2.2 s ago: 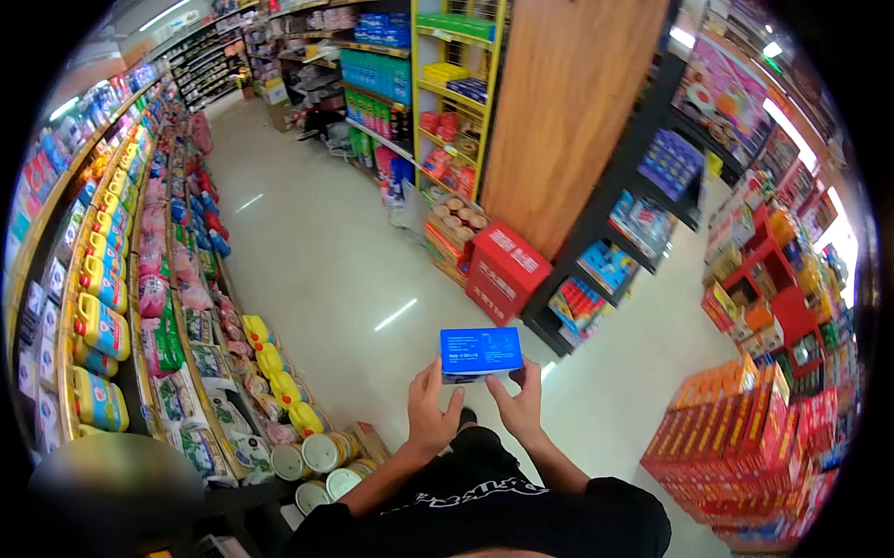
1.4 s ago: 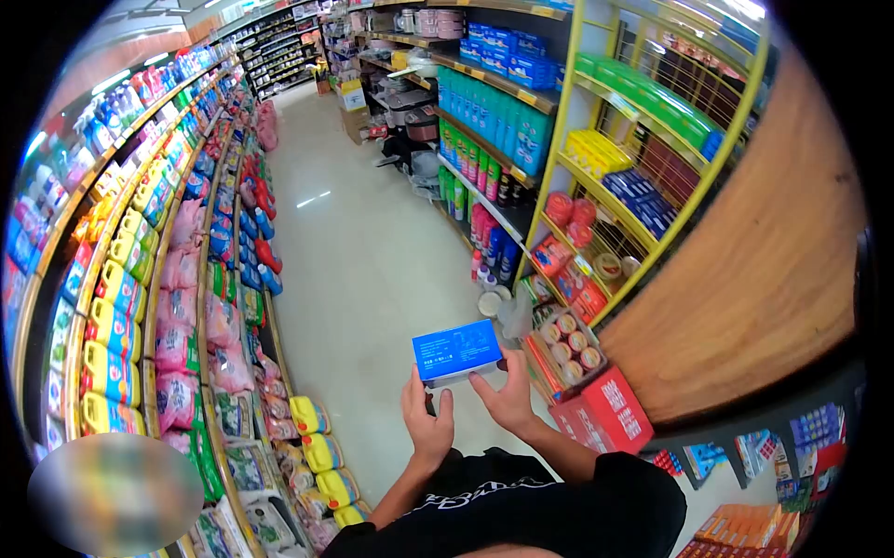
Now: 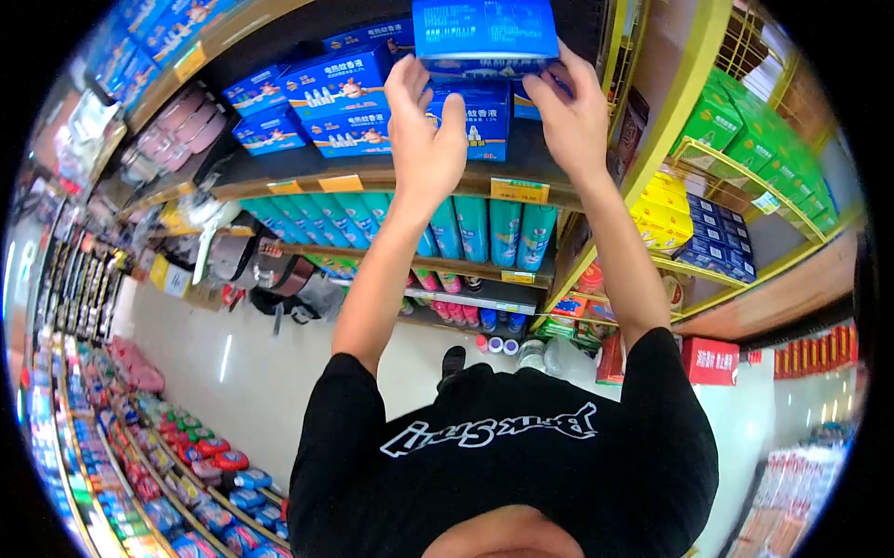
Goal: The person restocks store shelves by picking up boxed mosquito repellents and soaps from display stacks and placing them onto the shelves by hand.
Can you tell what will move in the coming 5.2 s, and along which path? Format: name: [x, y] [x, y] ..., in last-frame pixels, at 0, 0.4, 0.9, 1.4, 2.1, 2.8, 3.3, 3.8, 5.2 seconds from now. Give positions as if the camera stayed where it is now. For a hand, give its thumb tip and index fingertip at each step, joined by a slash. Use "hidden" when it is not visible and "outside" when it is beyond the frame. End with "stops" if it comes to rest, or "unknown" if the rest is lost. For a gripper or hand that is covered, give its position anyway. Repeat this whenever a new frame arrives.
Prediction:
blue mosquito repellent liquid box: [485, 35] [512, 41] [506, 55] stops
left hand: [459, 96]/[411, 57] [455, 41]/[432, 22] [461, 40]/[430, 15] [656, 403]/[657, 408] [720, 530]/[712, 529] [767, 544]/[765, 544] [784, 540]/[782, 536] unknown
right hand: [529, 79]/[548, 40] [501, 35]/[509, 16] [521, 67]/[534, 26] [641, 428]/[666, 410] [734, 528]/[735, 524] [775, 537]/[771, 535] unknown

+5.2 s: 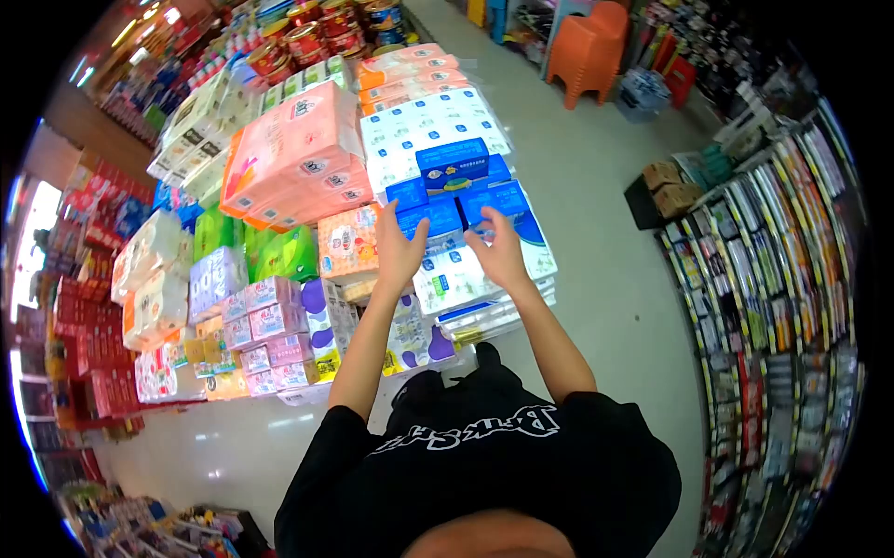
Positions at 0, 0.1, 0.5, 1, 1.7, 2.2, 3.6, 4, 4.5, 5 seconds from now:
slim blue repellent box with green and yellow graphic: [454, 166] [454, 166] [440, 203] [281, 468] outside outside outside hidden hidden hidden
left hand: [425, 223]/[392, 199] [434, 207]/[399, 185] [441, 241]/[401, 216] [317, 482]/[288, 491] outside outside outside unknown
right hand: [464, 237]/[485, 209] [472, 211]/[495, 183] [462, 218]/[477, 187] [299, 457]/[282, 439] outside outside outside outside unknown

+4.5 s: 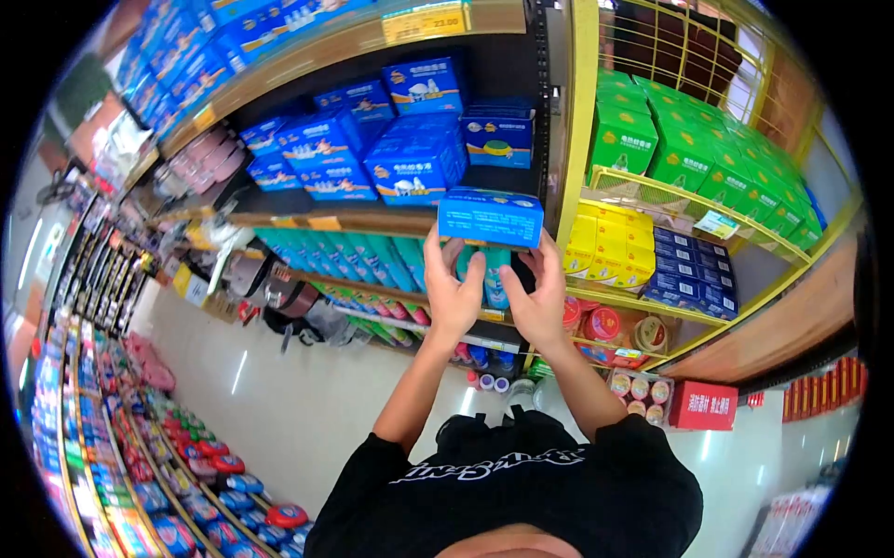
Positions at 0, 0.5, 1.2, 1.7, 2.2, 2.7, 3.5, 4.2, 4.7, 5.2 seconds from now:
slim blue repellent box with green and yellow graphic: [490, 219] [471, 133] hidden hidden hidden hidden hidden hidden hidden hidden
left hand: [479, 257]/[448, 220] [502, 185]/[467, 158] [621, 339]/[613, 273] outside unknown
right hand: [507, 270]/[537, 226] [514, 177]/[532, 162] [616, 414]/[617, 389] outside unknown

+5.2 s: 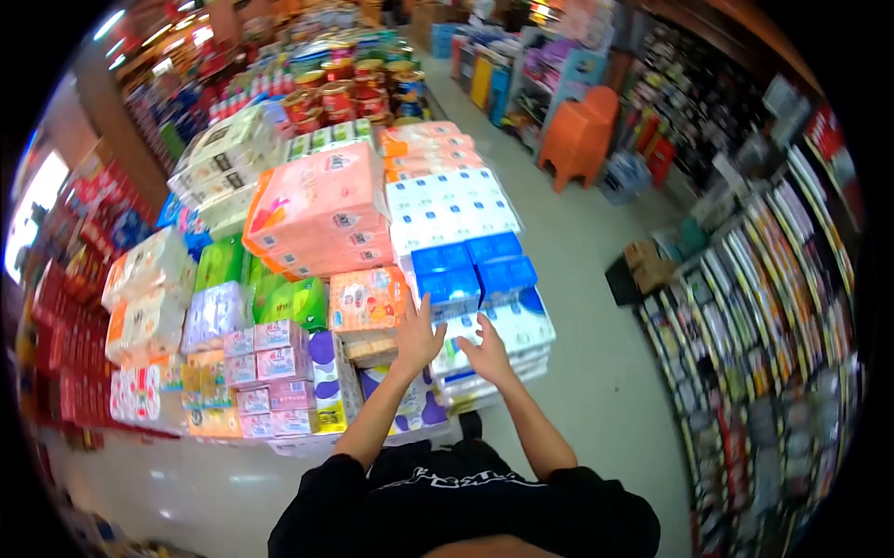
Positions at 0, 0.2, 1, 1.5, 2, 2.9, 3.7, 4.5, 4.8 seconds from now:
blue mosquito repellent liquid box: [450, 290] [447, 297] [288, 518] outside hidden hidden hidden hidden hidden
left hand: [441, 325]/[422, 294] [442, 328]/[423, 308] [311, 539]/[288, 548] outside unknown
right hand: [458, 340]/[479, 315] [462, 319]/[480, 289] [314, 519]/[292, 497] outside unknown

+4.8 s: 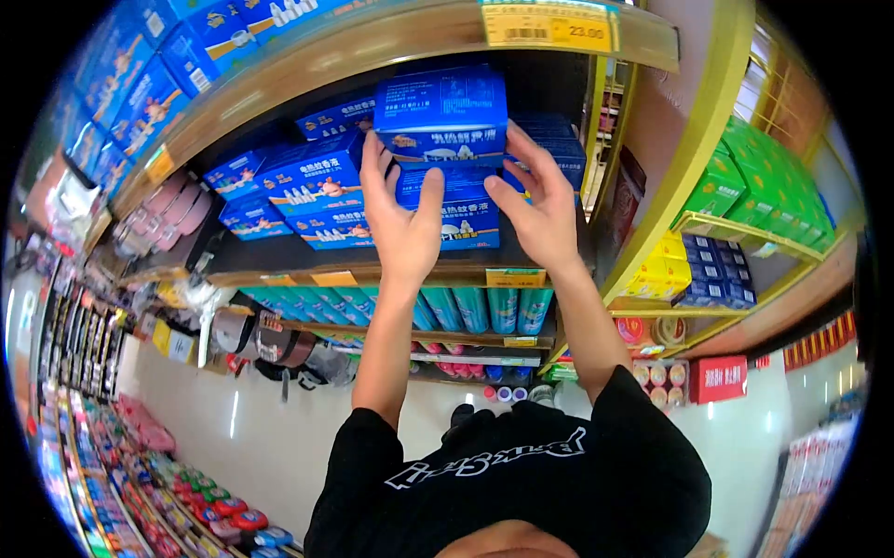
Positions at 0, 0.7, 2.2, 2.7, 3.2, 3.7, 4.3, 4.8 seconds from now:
left hand: [438, 171]/[373, 135] [507, 213]/[447, 151] [777, 548]/[773, 546] unknown
right hand: [490, 181]/[506, 136] [517, 204]/[535, 158] [778, 540]/[773, 537] unknown

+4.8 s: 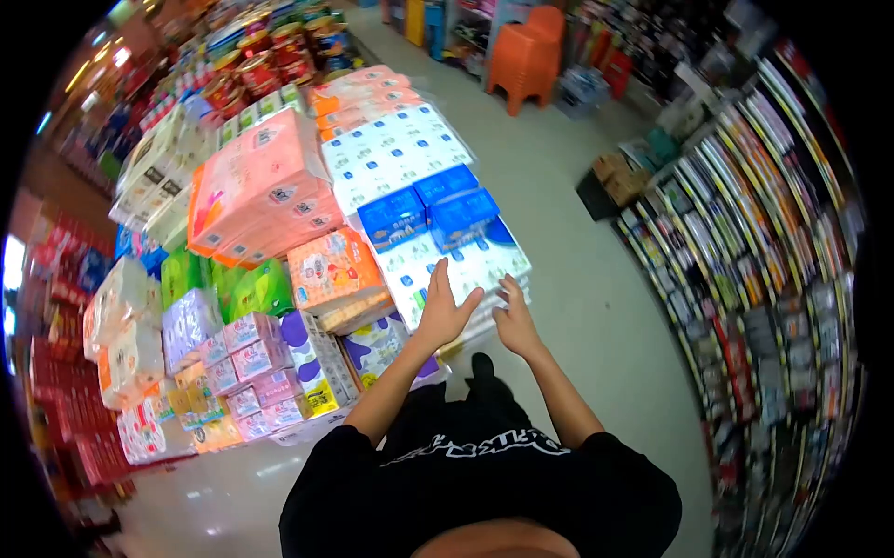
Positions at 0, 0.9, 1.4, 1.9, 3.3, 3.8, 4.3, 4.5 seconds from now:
blue mosquito repellent liquid box: [464, 219] [372, 369] [278, 553] outside hidden hidden hidden hidden
left hand: [481, 296]/[444, 263] [421, 408]/[365, 414] outside outside unknown
right hand: [498, 309]/[500, 280] [394, 353]/[386, 331] [288, 542]/[271, 529] outside unknown

